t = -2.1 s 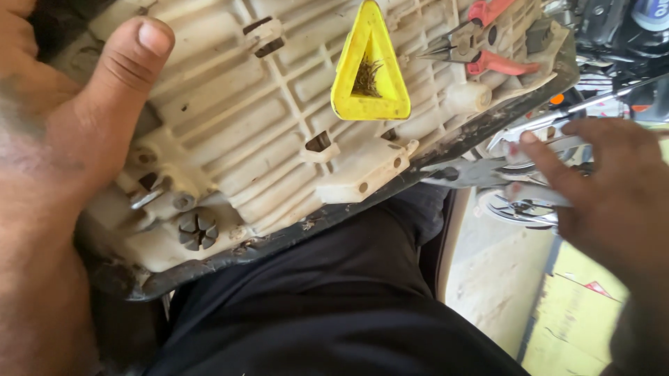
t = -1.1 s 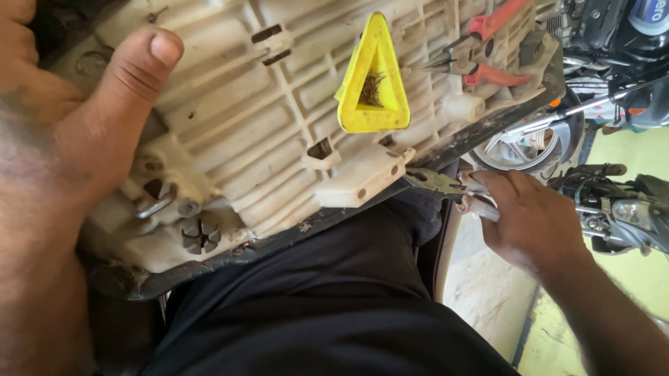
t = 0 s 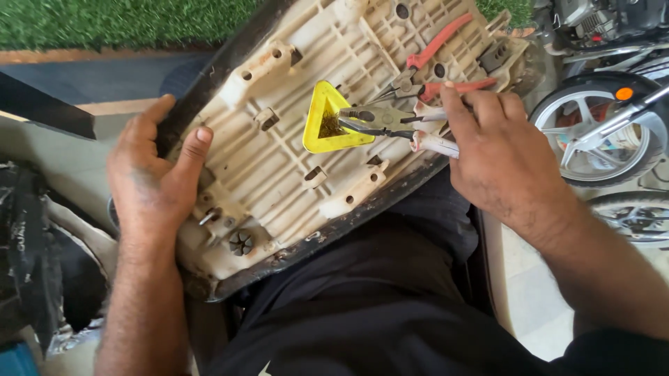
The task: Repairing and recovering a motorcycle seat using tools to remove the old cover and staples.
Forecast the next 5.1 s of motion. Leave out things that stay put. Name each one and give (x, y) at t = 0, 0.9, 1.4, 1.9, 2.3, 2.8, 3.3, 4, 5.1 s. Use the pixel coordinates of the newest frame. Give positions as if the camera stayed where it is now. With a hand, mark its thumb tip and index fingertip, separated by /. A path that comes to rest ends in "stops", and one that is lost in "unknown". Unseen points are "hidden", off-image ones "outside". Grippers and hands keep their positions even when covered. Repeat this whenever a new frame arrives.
white-handled combination pliers: (413, 124) (466, 190) (442, 179) (449, 199) (451, 210) (451, 181) (413, 126) (447, 206) (441, 216)
left hand: (209, 133)/(169, 103) (227, 129)/(177, 86) (217, 127)/(183, 98) (221, 130)/(185, 102) (216, 127)/(173, 95) (208, 117)/(172, 88) (218, 124)/(178, 92) (223, 127)/(178, 90) (226, 128)/(184, 94)
right hand: (459, 154)/(449, 87) (503, 206)/(472, 164) (510, 175)/(448, 149) (492, 210)/(499, 186) (454, 231)/(460, 223) (451, 212)/(443, 198) (453, 159)/(457, 89) (485, 224)/(455, 177) (466, 236)/(470, 212)

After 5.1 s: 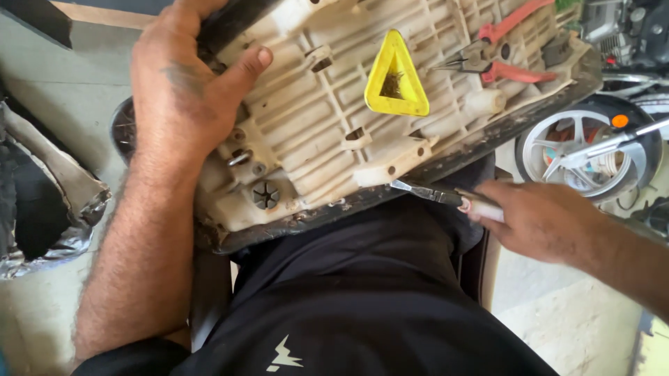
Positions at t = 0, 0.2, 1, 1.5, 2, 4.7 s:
white-handled combination pliers: (458, 200) (459, 206) (493, 144) (475, 116) (497, 158) outside
red-handled needle-nose pliers: (491, 55) (491, 55) (491, 55) (491, 55) (491, 55) (551, 166)
motorcycle seat with cream plastic base: (376, 94) (380, 99) (375, 94) (372, 98) (374, 95) (358, 86)
left hand: (270, 56)/(230, 3) (265, 59)/(227, 1) (249, 51)/(208, 1) (254, 61)/(211, 12) (253, 60)/(209, 13) (241, 53)/(199, 8)
right hand: (481, 223)/(488, 199) (471, 227)/(483, 213) (483, 167)/(493, 122) (497, 153)/(512, 80) (513, 190)/(527, 112) (562, 205)/(540, 160)

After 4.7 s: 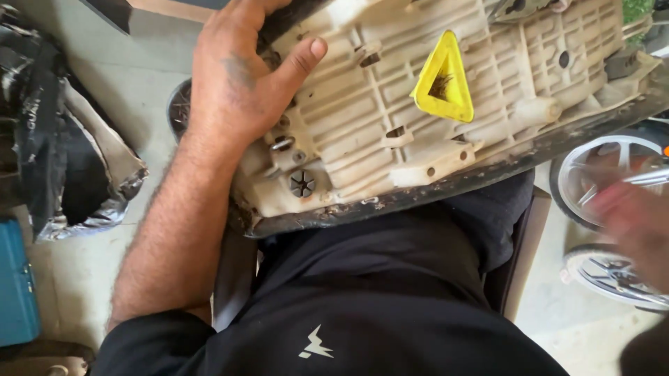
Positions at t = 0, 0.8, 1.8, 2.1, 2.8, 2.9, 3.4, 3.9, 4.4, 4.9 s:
red-handled needle-nose pliers: (612, 198) (457, 228) (430, 243) (452, 239) (447, 246) (431, 246) (406, 224) (404, 249) (406, 240) (402, 255)
left hand: (316, 49)/(285, 2) (311, 47)/(283, 10) (309, 50)/(276, 13) stops
right hand: (614, 241)/(596, 191) (498, 253)/(466, 207) (441, 259)/(434, 222) (473, 269)/(450, 216) (467, 271)/(446, 224) (461, 279)/(439, 225) (441, 250)/(423, 212) (419, 279)/(409, 237) (435, 274)/(417, 220) (418, 287)/(403, 240)

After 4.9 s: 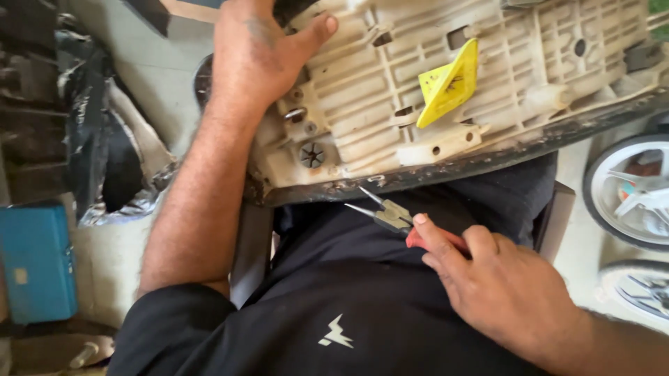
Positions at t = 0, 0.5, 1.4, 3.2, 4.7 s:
red-handled needle-nose pliers: (416, 232) (418, 230) (585, 129) (585, 48) (585, 48)
motorcycle seat with cream plastic base: (431, 73) (431, 70) (439, 69) (437, 60) (424, 60)
left hand: (328, 25)/outside (328, 22)/outside (322, 9)/outside (329, 10)/outside (334, 13)/outside
right hand: (431, 267)/(417, 218) (432, 261)/(419, 213) (557, 157)/(603, 115) (589, 221)/(563, 159) (500, 216)/(498, 189)

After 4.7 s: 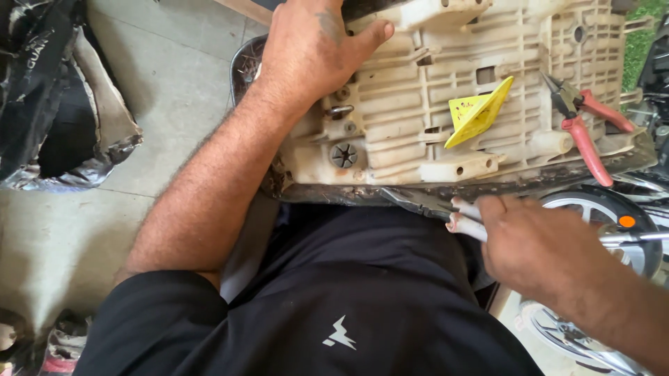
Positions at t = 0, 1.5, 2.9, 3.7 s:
white-handled combination pliers: (452, 211) (531, 178) (578, 191) (523, 142)
motorcycle seat with cream plastic base: (460, 92) (447, 87) (441, 99) (442, 102)
left hand: (388, 30)/outside (381, 14)/outside (370, 26)/outside (376, 23)/outside
right hand: (496, 240)/(497, 217) (522, 211)/(531, 187) (552, 224)/(582, 199) (506, 197)/(541, 162)

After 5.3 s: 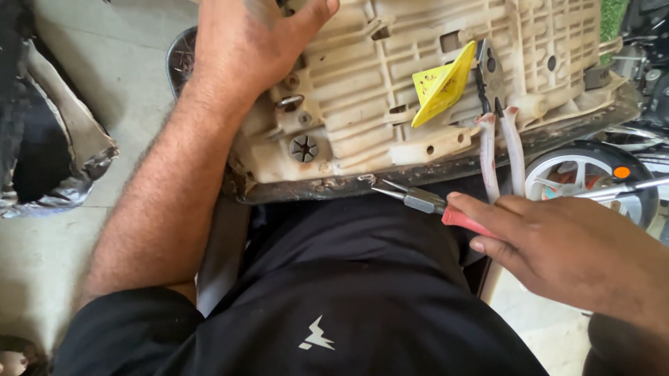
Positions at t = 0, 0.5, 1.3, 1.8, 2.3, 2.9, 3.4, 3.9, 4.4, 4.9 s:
red-handled needle-nose pliers: (447, 212) (436, 222) (491, 228) (528, 220) (535, 222) (535, 213) (534, 210) (537, 218) (462, 236) (447, 221)
motorcycle seat with cream plastic base: hidden hidden (424, 85) (412, 67) (412, 67) (412, 67) (412, 67) (412, 67) (414, 78) (419, 84)
right hand: (481, 250)/(455, 196) (458, 265)/(443, 211) (488, 263)/(501, 210) (509, 254)/(528, 202) (508, 250)/(530, 201) (506, 239)/(534, 193) (507, 237)/(539, 190) (503, 242)/(517, 227) (483, 264)/(461, 220) (477, 253)/(448, 203)

